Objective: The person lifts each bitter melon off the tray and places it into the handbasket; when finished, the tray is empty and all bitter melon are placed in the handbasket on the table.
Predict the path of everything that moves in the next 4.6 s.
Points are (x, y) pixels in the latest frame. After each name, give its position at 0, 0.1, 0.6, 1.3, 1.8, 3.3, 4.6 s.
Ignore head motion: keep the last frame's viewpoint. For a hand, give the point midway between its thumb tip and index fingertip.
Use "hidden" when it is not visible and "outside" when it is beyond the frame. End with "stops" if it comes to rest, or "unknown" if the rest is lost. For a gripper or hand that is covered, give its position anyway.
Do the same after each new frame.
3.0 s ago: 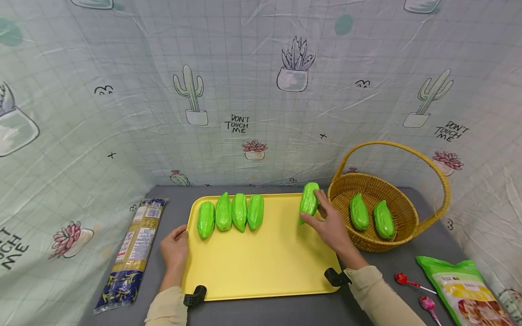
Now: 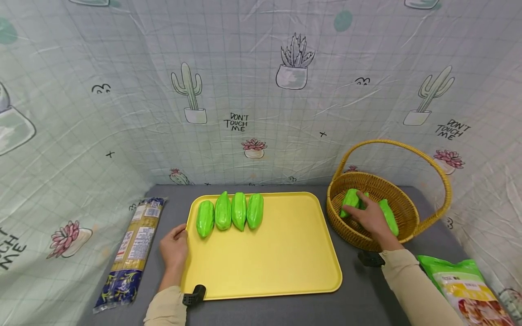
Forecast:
right hand: (349, 199) (351, 199) (354, 204) (352, 205) (351, 205) (327, 190) (297, 201)

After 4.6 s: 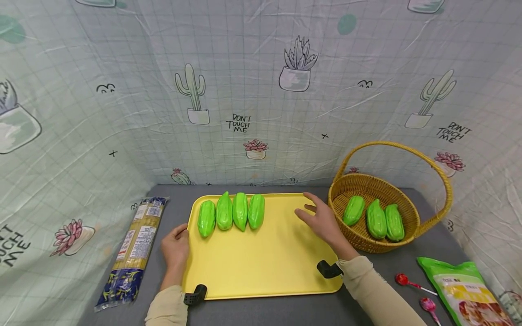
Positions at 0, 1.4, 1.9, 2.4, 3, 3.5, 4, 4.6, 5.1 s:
right hand: (298, 202) (272, 208) (267, 209) (263, 209) (255, 207) (251, 208) (249, 211) unknown

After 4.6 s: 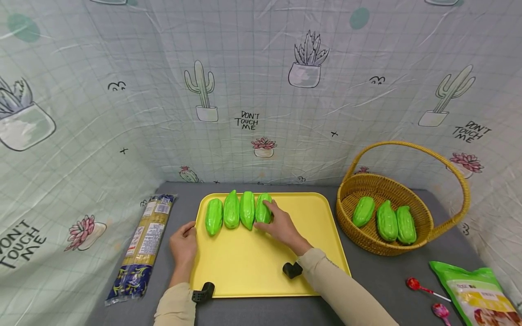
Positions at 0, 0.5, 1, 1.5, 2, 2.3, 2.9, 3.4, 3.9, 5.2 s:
green bitter melon: (265, 209) (266, 207) (271, 205) (278, 201) (291, 199) (298, 197) (319, 195) (333, 195) (349, 193) (351, 195)

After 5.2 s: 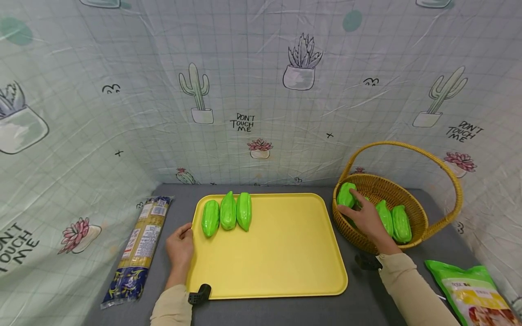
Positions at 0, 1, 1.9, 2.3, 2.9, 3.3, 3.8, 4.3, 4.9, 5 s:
right hand: (343, 197) (341, 199) (324, 195) (312, 199) (290, 210) (274, 215) (264, 216) (257, 212) (248, 211) (246, 211)

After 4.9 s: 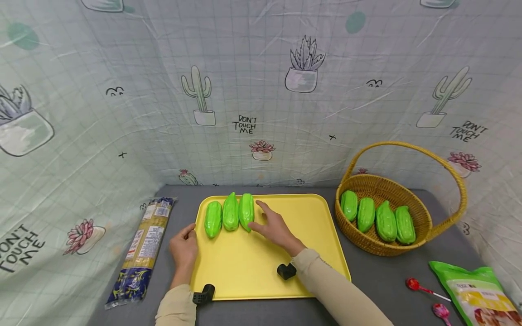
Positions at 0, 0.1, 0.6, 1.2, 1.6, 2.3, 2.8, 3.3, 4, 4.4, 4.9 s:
green bitter melon: (246, 211) (246, 211) (246, 212) (246, 212) (245, 212) (252, 209) (257, 205) (265, 203) (280, 203) (292, 201) (307, 201)
right hand: (250, 212) (248, 212) (240, 215) (239, 218) (242, 217) (250, 216) (255, 213) (264, 212) (279, 213) (291, 212) (306, 211)

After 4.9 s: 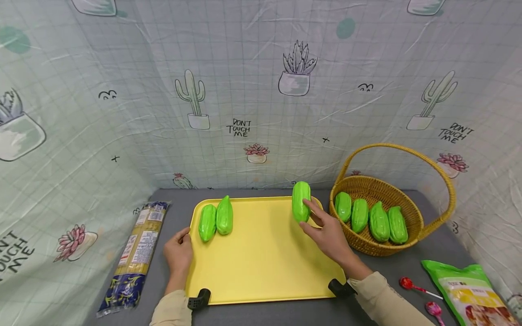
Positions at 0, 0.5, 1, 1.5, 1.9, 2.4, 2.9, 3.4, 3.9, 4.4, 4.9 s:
green bitter melon: (301, 202) (316, 201) (330, 202) (346, 203) (360, 206) (374, 210) (382, 214) (386, 215) (387, 215) (389, 216) (393, 216)
right hand: (300, 212) (315, 211) (329, 212) (345, 212) (359, 212) (372, 215) (382, 217) (384, 218) (385, 217) stops

